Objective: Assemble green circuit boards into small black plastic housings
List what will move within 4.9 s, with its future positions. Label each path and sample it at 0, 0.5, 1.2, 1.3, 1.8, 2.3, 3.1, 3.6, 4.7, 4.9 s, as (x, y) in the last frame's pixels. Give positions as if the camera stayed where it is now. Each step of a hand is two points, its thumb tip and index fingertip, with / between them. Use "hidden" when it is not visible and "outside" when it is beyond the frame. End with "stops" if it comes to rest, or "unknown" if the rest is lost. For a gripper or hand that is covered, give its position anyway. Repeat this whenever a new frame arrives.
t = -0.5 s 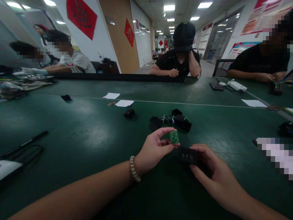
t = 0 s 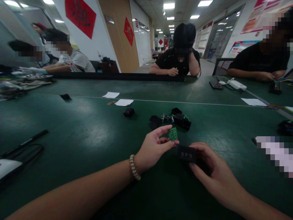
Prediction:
left hand: (177, 144)/(173, 126) (177, 141)/(175, 129) (178, 143)/(172, 134) (179, 144)/(172, 135) (180, 148)/(172, 136) (180, 149)/(173, 136) (176, 141)/(175, 128) (176, 140)/(175, 128) (176, 144)/(175, 130) (175, 143)/(175, 129)

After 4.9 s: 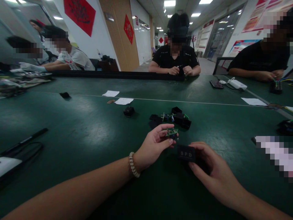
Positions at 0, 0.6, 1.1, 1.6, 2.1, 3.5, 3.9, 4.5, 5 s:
small green circuit board: (172, 133) (170, 132) (169, 133) (172, 133) (176, 134) stops

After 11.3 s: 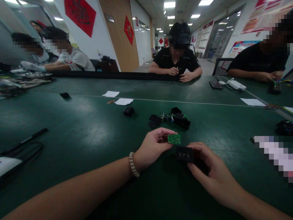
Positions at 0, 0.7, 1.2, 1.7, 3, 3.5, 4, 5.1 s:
left hand: (176, 145)/(177, 135) (176, 144)/(177, 134) (175, 145)/(175, 133) (175, 144)/(174, 132) (173, 138)/(173, 128) (173, 136)/(174, 129) (174, 143)/(173, 128) (174, 143)/(173, 128)

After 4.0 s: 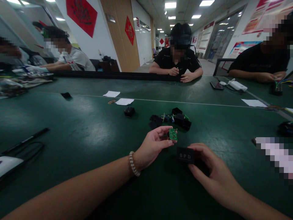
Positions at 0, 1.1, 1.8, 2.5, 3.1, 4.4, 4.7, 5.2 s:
left hand: (175, 144)/(174, 129) (175, 143)/(174, 128) (174, 144)/(175, 130) (172, 143)/(176, 129) (172, 142)/(176, 129) (173, 138)/(177, 131) stops

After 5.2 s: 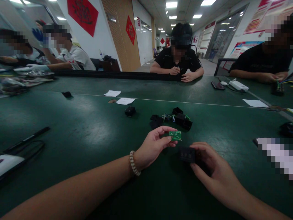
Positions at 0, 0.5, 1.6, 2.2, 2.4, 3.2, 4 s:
left hand: (174, 139)/(176, 131) (174, 139)/(176, 132) (178, 146)/(177, 133) (177, 143)/(176, 130) (177, 141)/(176, 130) (177, 138)/(176, 135) (177, 140)/(170, 133)

